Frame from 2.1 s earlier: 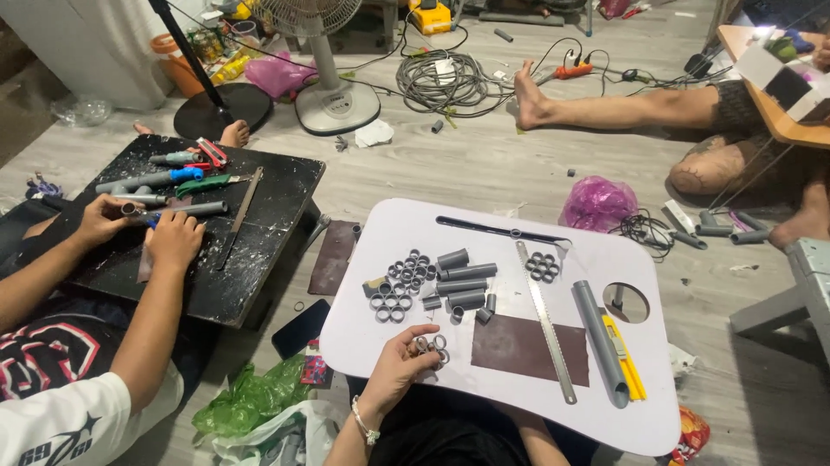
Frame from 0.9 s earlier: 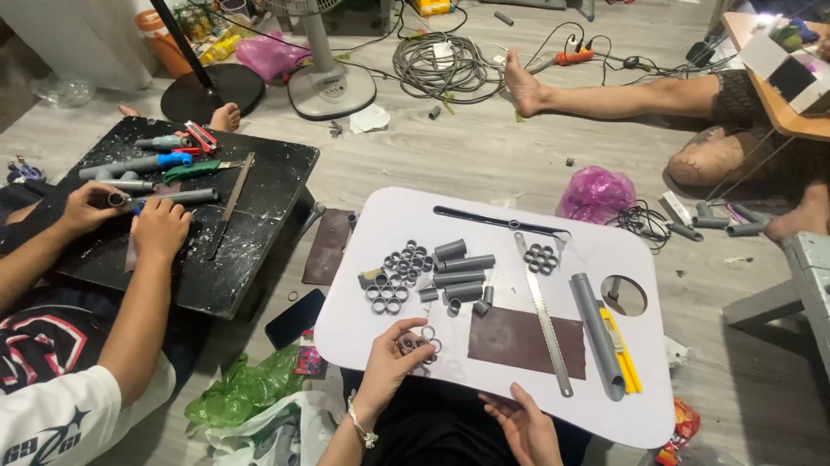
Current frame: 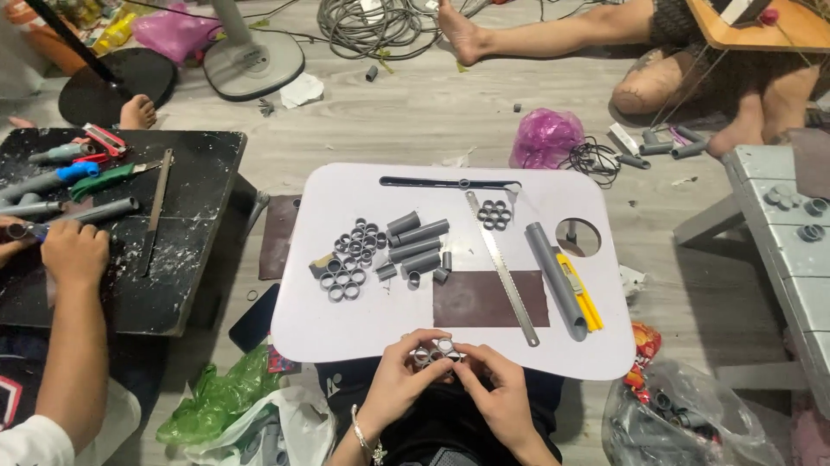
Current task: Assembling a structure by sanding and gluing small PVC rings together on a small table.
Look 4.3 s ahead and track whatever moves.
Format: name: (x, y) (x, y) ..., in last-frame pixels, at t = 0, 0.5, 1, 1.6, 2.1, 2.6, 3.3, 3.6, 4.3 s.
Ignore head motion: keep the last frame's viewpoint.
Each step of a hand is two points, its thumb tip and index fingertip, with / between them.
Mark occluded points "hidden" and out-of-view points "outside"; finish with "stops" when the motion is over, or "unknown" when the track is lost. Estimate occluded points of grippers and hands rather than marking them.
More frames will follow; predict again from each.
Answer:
small glued cluster of gray PVC rings: (436, 353) (440, 357) (449, 357) (455, 356) (505, 364) (563, 325) (505, 347) (525, 347) (514, 355)
left hand: (449, 366)/(451, 339) (454, 366)/(458, 346) (455, 370)/(456, 350) (448, 360)/(452, 326) (436, 348)/(443, 326) (441, 353)/(448, 332) (442, 356)/(451, 340) (402, 334)/(409, 320) (423, 359)/(432, 347)
right hand: (456, 371)/(450, 352) (464, 372)/(458, 357) (471, 372)/(462, 360) (480, 374)/(459, 370) (476, 372)/(471, 373) (542, 352)/(532, 332) (506, 397)/(507, 315) (512, 383)/(539, 322) (493, 411)/(485, 350)

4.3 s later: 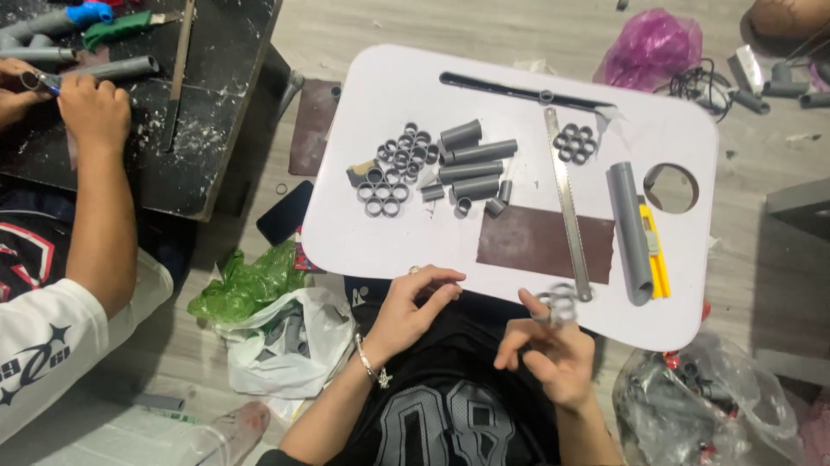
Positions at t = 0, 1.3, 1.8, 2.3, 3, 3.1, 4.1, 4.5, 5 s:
small glued cluster of gray PVC rings: (559, 304) (463, 300) (470, 303) (475, 310) (470, 310) (470, 312) (471, 303) stops
left hand: (451, 291)/(463, 280) (475, 336)/(470, 272) (473, 331)/(475, 276) (462, 321)/(468, 305) (456, 321)/(458, 310) (457, 320)/(459, 311) (458, 308)/(464, 297) stops
right hand: (524, 357)/(525, 294) (487, 322)/(468, 318) (494, 317)/(484, 316) (483, 325)/(483, 314) (479, 326)/(478, 319) (477, 328)/(474, 316) (474, 326)/(464, 319) stops

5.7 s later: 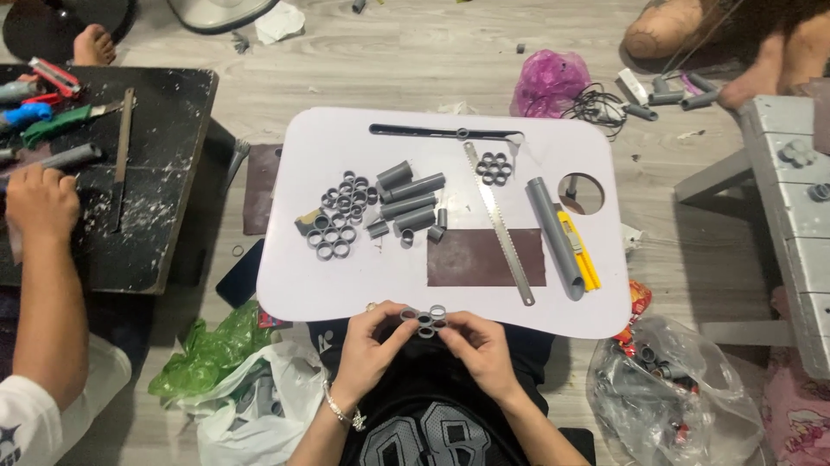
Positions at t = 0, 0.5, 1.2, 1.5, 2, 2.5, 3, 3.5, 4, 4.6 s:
small glued cluster of gray PVC rings: (424, 320) (431, 315) (426, 316) (419, 313) (414, 316) (399, 281) (403, 282) (407, 276) (401, 274) (412, 274)
left hand: (415, 328)/(417, 317) (410, 318)/(416, 306) (417, 321)/(419, 308) (413, 320)/(415, 312) (414, 311)/(414, 310) (400, 286)/(385, 253) (397, 291)/(395, 274) (403, 283)/(402, 270) (405, 279)/(403, 263) (383, 302)/(377, 275)
right hand: (443, 336)/(435, 324) (455, 325)/(448, 321) (445, 326)/(439, 325) (442, 324)/(436, 307) (441, 323)/(434, 312) (466, 307)/(471, 275) (560, 194)/(562, 186) (496, 280)/(505, 270) (495, 278)/(501, 284) (543, 307)/(542, 294)

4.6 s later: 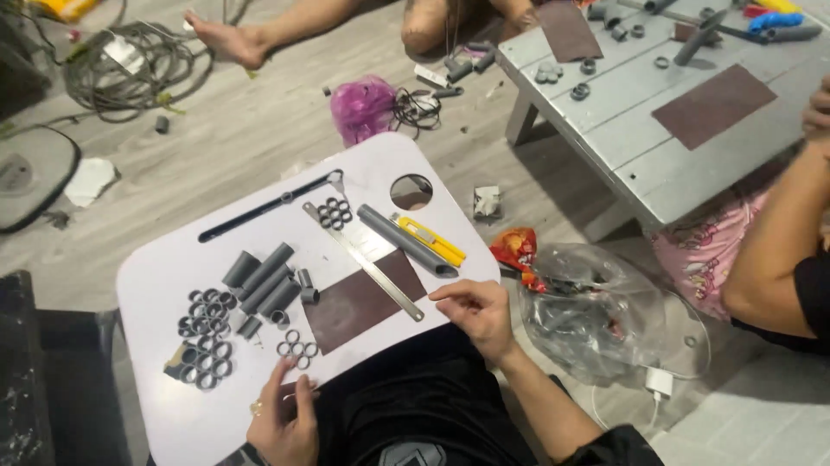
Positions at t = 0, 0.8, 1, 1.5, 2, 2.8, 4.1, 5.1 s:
small glued cluster of gray PVC rings: (297, 349) (297, 349) (297, 349) (297, 349) (301, 358) (310, 342) (319, 345) (320, 344)
short gray PVC pipe piece: (310, 296) (310, 296) (310, 296) (310, 296) (334, 301) (318, 316) (326, 336) (328, 334)
left hand: (306, 382)/(286, 362) (311, 382)/(305, 371) (295, 388)/(297, 390) (294, 398)/(292, 396) (312, 374)/(303, 363) (328, 357)/(316, 346) stops
right hand: (440, 309)/(433, 299) (338, 372)/(337, 387) (368, 332)/(366, 327) (301, 215)/(300, 165) (334, 306)/(346, 284) (333, 321)/(318, 307) (339, 341)/(324, 329) (341, 339)/(326, 326)

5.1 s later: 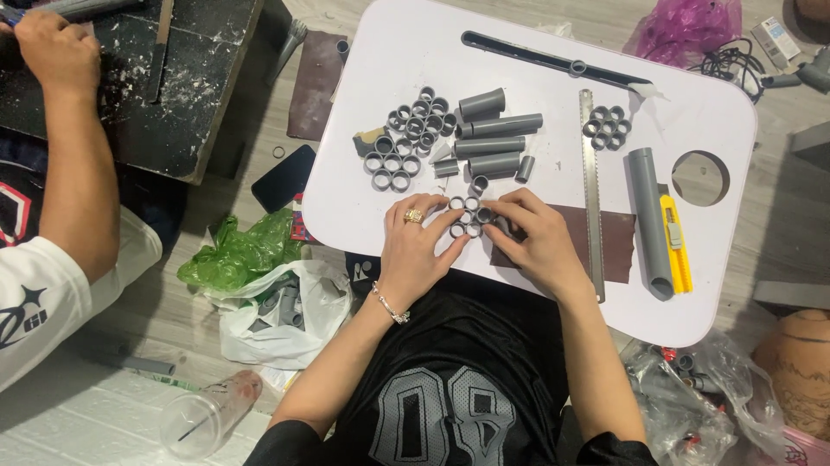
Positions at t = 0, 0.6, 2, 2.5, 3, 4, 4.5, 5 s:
small glued cluster of gray PVC rings: (466, 216) (463, 215) (451, 207) stops
short gray PVC pipe piece: (485, 216) (567, 247) (518, 234) (534, 240) (530, 239) (519, 241) (514, 236) (509, 232)
left hand: (468, 236)/(462, 213) (466, 233)/(461, 210) (498, 261)/(494, 224) (500, 259)/(497, 224) (497, 261)/(496, 224) (497, 261)/(497, 219) stops
right hand: (486, 228)/(484, 206) (579, 251)/(567, 219) (511, 240)/(518, 225) (522, 245)/(533, 229) (523, 242)/(537, 230) (510, 247)/(521, 228) (505, 239)/(513, 227) (501, 238)/(509, 223)

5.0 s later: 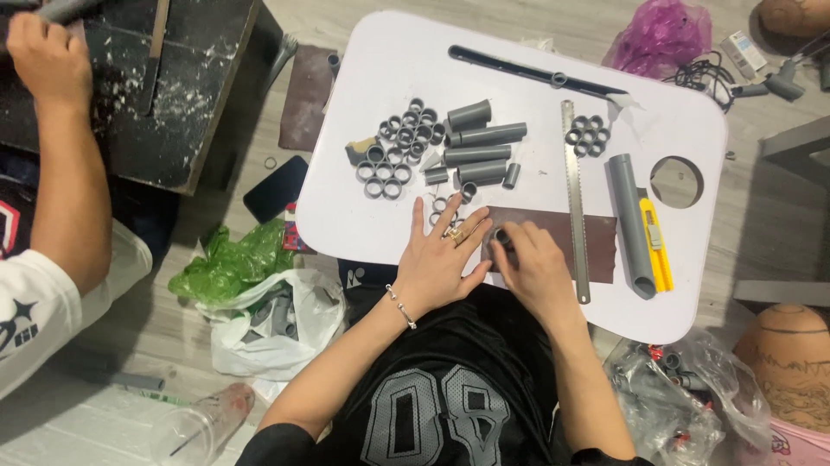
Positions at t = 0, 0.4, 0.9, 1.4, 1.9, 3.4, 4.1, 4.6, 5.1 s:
short gray PVC pipe piece: (502, 236) (505, 233) (507, 234) (511, 233) (510, 234) (508, 226) (506, 240) (509, 226) (518, 245)
right hand: (494, 243)/(501, 228) (497, 241)/(504, 224) (500, 242)/(505, 226) (504, 242)/(507, 226) (501, 247)/(506, 227) (501, 233)/(504, 217) (496, 247)/(499, 233) (499, 233)/(504, 216) (509, 252)/(516, 236)

